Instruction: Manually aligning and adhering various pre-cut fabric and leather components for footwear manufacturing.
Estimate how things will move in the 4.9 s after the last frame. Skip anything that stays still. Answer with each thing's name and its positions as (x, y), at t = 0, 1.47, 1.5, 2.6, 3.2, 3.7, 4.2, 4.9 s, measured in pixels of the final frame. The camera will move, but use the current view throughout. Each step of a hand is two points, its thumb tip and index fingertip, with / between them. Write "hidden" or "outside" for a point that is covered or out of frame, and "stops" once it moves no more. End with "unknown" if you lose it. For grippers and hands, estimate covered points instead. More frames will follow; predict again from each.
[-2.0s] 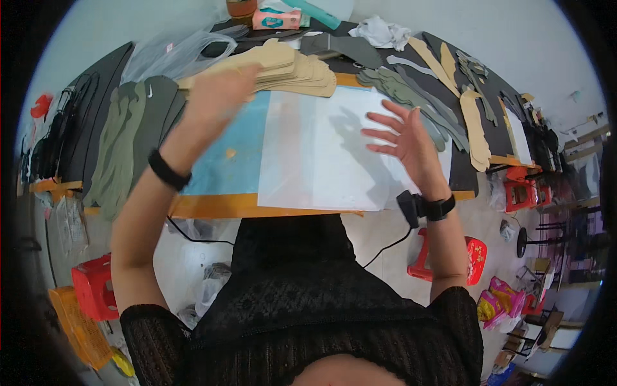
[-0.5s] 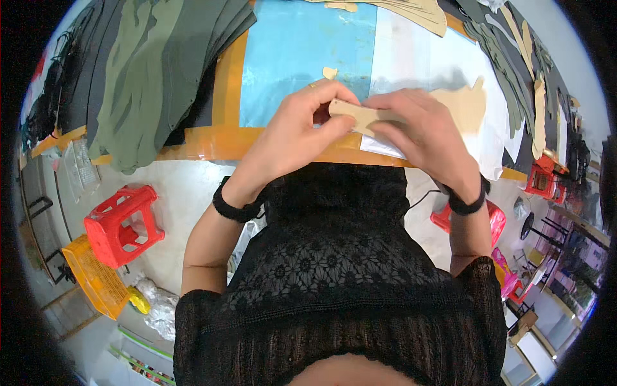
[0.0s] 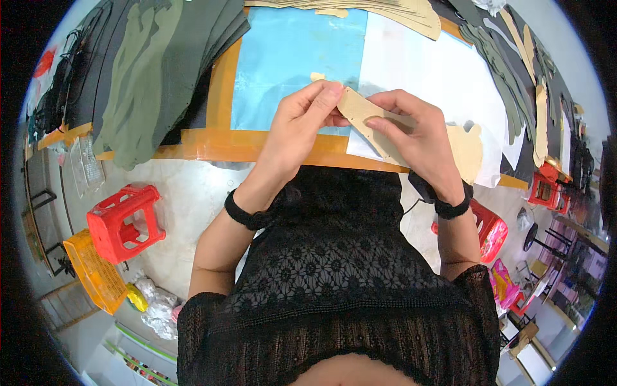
black fabric shoe panel with tan backing paper: (410, 135) (407, 150) (408, 149) (414, 135) (423, 134) (425, 139) (426, 134) (426, 134)
left hand: (335, 83)/(355, 97) (323, 110)/(325, 116) (321, 110)/(322, 117) (315, 117)/(306, 102) (350, 174)/(367, 154) (351, 146)/(363, 134) (356, 152)/(379, 141) (371, 150)/(387, 142)
right hand: (370, 122)/(370, 103) (354, 122)/(351, 119) (357, 123)/(354, 120) (407, 153)/(399, 144) (414, 158)/(397, 137) (504, 86)/(505, 73) (516, 103)/(516, 92) (528, 98)/(534, 94)

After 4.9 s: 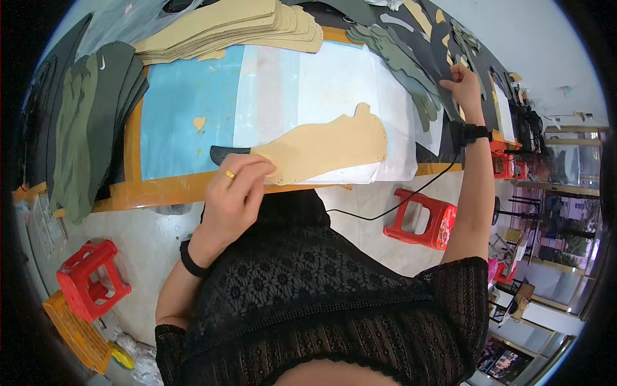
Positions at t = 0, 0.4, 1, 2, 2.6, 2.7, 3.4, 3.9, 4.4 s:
black fabric shoe panel with tan backing paper: (310, 151) (310, 151) (310, 151) (310, 151) (300, 157) (295, 159) (286, 143) stops
long wavy olive-green strip with gray back: (459, 77) (481, 49) (395, 75) (341, 180) (320, 138) (319, 138) (316, 142) (315, 139) (310, 130)
left hand: (258, 177)/(267, 166) (270, 180)/(277, 172) (277, 176)/(267, 135) (267, 152)/(274, 155) (283, 195)/(287, 183) (281, 201)/(286, 190) (230, 187)/(231, 154) (229, 186)/(227, 158) (228, 185)/(227, 161)
right hand: (441, 79)/(448, 74) (468, 51)/(477, 69) (418, 70)/(409, 62) (304, 180)/(298, 155) (289, 161)/(283, 137) (287, 161)/(281, 140) (284, 177)/(273, 157) (282, 176)/(272, 156) (279, 163)/(270, 148)

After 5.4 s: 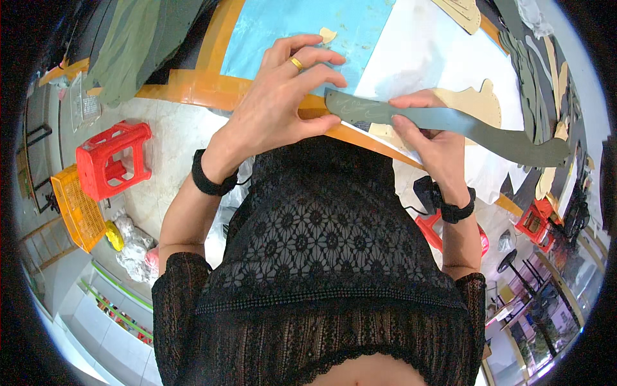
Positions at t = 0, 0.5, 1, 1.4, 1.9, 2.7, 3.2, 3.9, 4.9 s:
black fabric shoe panel with tan backing paper: (419, 111) (419, 111) (419, 111) (419, 111) (419, 111) (419, 111) (419, 111) (419, 111) (433, 128)
long wavy olive-green strip with gray back: (451, 120) (451, 130) (449, 136) (448, 134) (449, 132) (451, 133) (452, 130) (464, 110) (328, 22)
left hand: (326, 117)/(338, 89) (325, 121)/(331, 95) (323, 125)/(327, 101) (322, 126)/(328, 98) (325, 124)/(329, 98) (325, 126)/(328, 100) (326, 131)/(343, 112) (370, 128)/(368, 107) (358, 109)/(349, 111)
right hand: (394, 120)/(392, 106) (393, 126)/(390, 112) (391, 126)/(388, 112) (391, 127)/(389, 114) (393, 127)/(393, 114) (390, 124)/(389, 112) (389, 119)/(388, 108) (385, 117)/(388, 103) (509, 128)/(499, 111)

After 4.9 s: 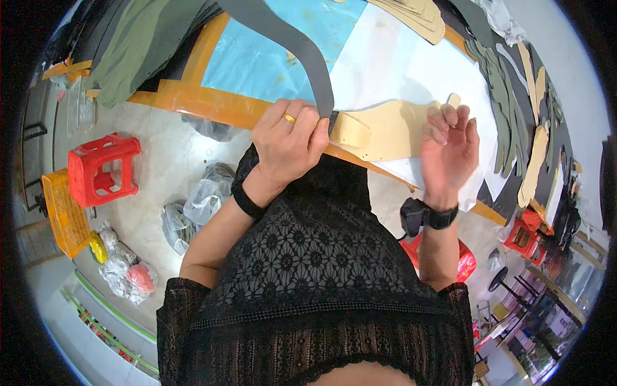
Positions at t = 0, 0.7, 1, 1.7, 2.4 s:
black fabric shoe panel with tan backing paper: (390, 130) (392, 131) (396, 132) (399, 144) (393, 148)
long wavy olive-green strip with gray back: (293, 41) (278, 48) (267, 55) stops
left hand: (321, 120)/(311, 121) (316, 122)/(305, 125) (310, 124)/(296, 130) (303, 125)/(290, 132) (305, 126)/(293, 132)
right hand: (474, 126)/(460, 109) (362, 138)/(379, 136) (414, 161)/(428, 158) (504, 183)/(513, 178) (508, 187)/(511, 187)

